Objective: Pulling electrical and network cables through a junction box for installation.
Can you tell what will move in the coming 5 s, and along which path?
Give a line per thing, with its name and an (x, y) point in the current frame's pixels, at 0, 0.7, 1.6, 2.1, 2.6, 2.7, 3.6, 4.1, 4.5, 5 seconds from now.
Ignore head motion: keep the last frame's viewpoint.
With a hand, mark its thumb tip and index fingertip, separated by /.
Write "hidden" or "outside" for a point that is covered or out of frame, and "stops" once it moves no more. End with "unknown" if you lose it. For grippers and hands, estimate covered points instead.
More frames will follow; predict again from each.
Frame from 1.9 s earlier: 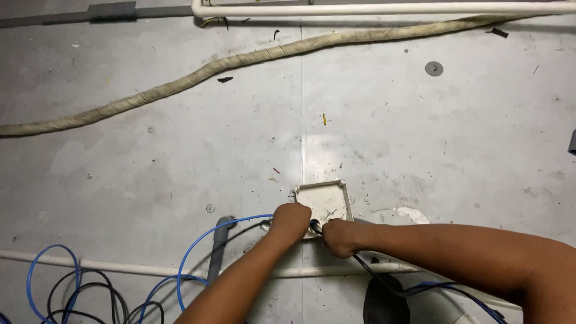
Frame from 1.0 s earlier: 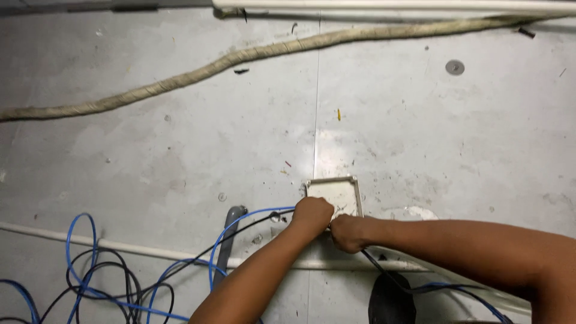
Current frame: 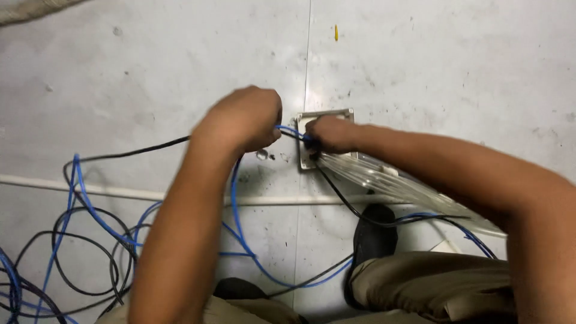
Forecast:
blue and black cable pair: (236, 184) (282, 203) (312, 213) (287, 193) (300, 207) (302, 204) (291, 207) (280, 206) (293, 210) (311, 211)
bundle of clear tubes and black cable: (378, 180) (376, 186) (374, 191) (342, 180) (388, 194) (387, 189) (388, 198) (379, 190) (382, 205) (386, 197)
left hand: (273, 136)/(269, 130) (303, 143)/(301, 158) (310, 158)/(312, 154) (328, 148)/(326, 143) (322, 150)/(319, 148) (322, 142)/(318, 149) (319, 154)/(315, 154) (316, 158)/(311, 158) (318, 153)/(310, 162) (314, 159)/(309, 167)
right hand: (313, 151)/(315, 143) (323, 155)/(322, 155) (329, 153)/(323, 157) (327, 195)/(338, 164) (340, 173)/(341, 167) (337, 170)/(339, 167) (333, 170)/(342, 174) (335, 169)/(344, 170) (327, 169)/(328, 179) (330, 171)/(343, 176)

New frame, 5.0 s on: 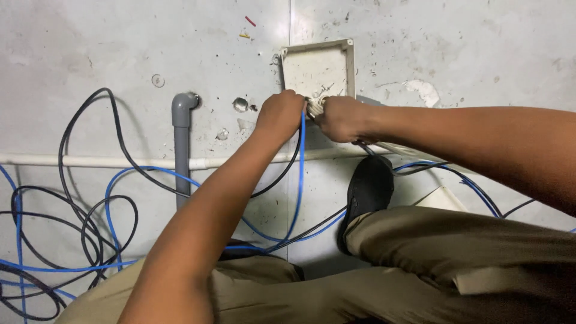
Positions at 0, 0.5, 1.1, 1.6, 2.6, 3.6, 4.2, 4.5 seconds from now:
blue and black cable pair: (301, 167) (267, 172) (280, 165) (290, 162) (296, 162) (300, 160) (296, 165) (288, 159)
bundle of clear tubes and black cable: (387, 148) (390, 145) (396, 150) (397, 138) (398, 141) (390, 140) (382, 159) (389, 143)
left hand: (302, 105)/(296, 116) (304, 107)/(286, 115) (305, 93)/(294, 107) (295, 99)/(292, 110) (301, 99)/(297, 107) (302, 99)/(298, 108) (300, 99)/(299, 110) (302, 98)/(295, 104)

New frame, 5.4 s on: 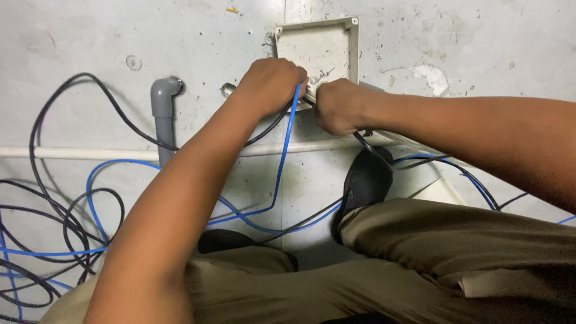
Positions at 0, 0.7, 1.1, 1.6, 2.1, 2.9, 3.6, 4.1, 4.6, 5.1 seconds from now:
blue and black cable pair: (284, 151) (303, 157) (292, 152) (275, 95) (218, 125) (210, 105) (213, 123) (222, 114) (222, 121) (238, 126)
bundle of clear tubes and black cable: (387, 139) (386, 141) (396, 137) (396, 133) (398, 130) (386, 145) (400, 132) (396, 135) (387, 131) (393, 136)
left hand: (289, 92)/(291, 98) (299, 81)/(295, 87) (296, 83)/(297, 90) (281, 104)/(277, 94) (291, 91)/(280, 96) (281, 75)/(279, 88) (289, 89)/(281, 92) (301, 75)/(296, 83) (296, 82)/(294, 75) (297, 84)/(299, 80)
right hand: (323, 114)/(338, 122) (320, 115)/(336, 116) (328, 122)/(345, 120) (321, 107)/(339, 108) (320, 110)/(338, 111) (314, 123)/(339, 129) (322, 111)/(337, 108) (319, 111)/(337, 115) (321, 111)/(327, 112) (308, 104)/(323, 112)

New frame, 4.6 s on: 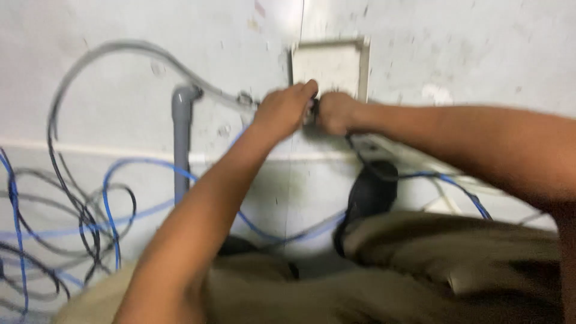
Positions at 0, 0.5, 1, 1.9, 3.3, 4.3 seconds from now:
blue and black cable pair: (239, 135) (253, 139) (250, 143) (247, 138) (251, 135) (243, 100)
bundle of clear tubes and black cable: (396, 151) (402, 157) (404, 161) (404, 148) (396, 150) (398, 153)
left hand: (310, 102)/(309, 95) (311, 104)/(313, 99) (315, 94)/(311, 108) (301, 103)/(298, 112) (300, 104)/(301, 115) (289, 109)/(294, 113)
right hand: (332, 129)/(338, 130) (320, 122)/(334, 130) (330, 125)/(345, 127) (320, 119)/(336, 122) (323, 127)/(334, 136) (323, 120)/(332, 135)

